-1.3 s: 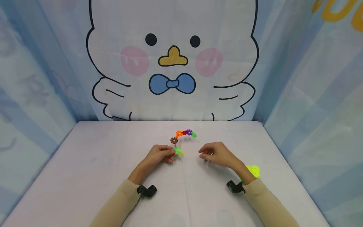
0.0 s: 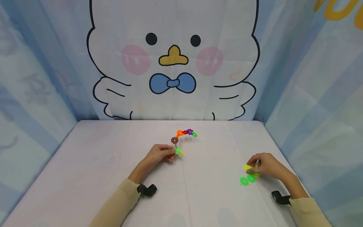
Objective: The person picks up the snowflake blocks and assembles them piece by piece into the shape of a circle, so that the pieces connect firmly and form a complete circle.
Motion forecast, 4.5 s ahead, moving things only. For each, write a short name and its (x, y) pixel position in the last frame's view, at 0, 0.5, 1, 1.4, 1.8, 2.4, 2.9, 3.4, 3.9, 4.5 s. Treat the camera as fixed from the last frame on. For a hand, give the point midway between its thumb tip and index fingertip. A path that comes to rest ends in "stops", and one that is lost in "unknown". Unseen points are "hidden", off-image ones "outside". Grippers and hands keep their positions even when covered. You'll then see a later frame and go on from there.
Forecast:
yellow snowflake block: (248, 168) (247, 166) (245, 166) (230, 161) (211, 158) (192, 160) (187, 159) stops
right hand: (247, 169) (246, 168) (245, 164) (231, 160) (213, 156) (194, 158) (189, 157) (190, 157) (188, 157) (187, 159)

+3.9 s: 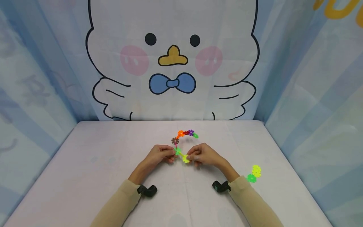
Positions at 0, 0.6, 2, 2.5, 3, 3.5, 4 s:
yellow snowflake block: (186, 159) (185, 161) (184, 161) (183, 156) (180, 155) stops
right hand: (188, 157) (187, 159) (187, 159) (186, 155) (183, 154) (186, 154) (214, 154)

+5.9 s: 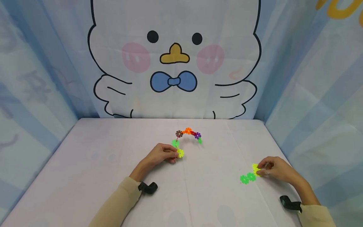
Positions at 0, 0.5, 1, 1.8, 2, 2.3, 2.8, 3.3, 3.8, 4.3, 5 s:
yellow snowflake block: (256, 172) (252, 167) (221, 155) (189, 154) (187, 154) (187, 154) (186, 154) stops
right hand: (257, 170) (253, 165) (223, 155) (191, 155) (190, 155) (190, 155) (189, 155) (188, 155) stops

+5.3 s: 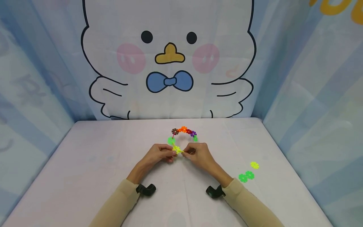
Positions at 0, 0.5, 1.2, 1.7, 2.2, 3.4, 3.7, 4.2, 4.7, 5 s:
yellow snowflake block: (255, 165) (255, 165) (255, 165) (255, 165) (254, 165) (228, 155) (212, 154) (190, 157) (185, 157) (185, 158)
right hand: (184, 153) (181, 153) (231, 153) (252, 164) (254, 165) (230, 155) (214, 153) (193, 156) (188, 157) (188, 156)

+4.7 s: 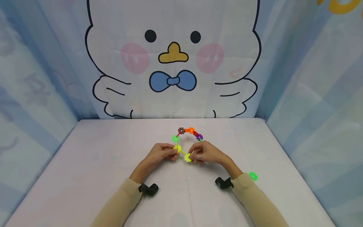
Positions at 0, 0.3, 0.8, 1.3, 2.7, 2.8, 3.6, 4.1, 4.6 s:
multicolored snowflake block chain: (181, 131) (182, 131) (181, 131) (182, 131) (182, 131) (181, 131) (182, 130) (191, 130) (189, 130)

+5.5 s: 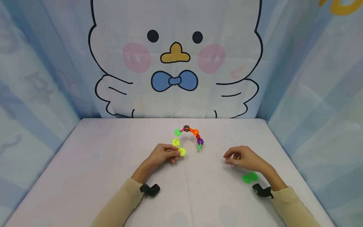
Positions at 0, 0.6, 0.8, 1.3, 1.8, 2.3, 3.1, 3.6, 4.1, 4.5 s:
green snowflake block: (247, 179) (247, 179) (246, 178) (245, 178) (235, 170) (209, 160) (189, 152) (188, 152) stops
right hand: (225, 161) (248, 177) (246, 177) (246, 177) (237, 168) (213, 159) (193, 153) (191, 154) stops

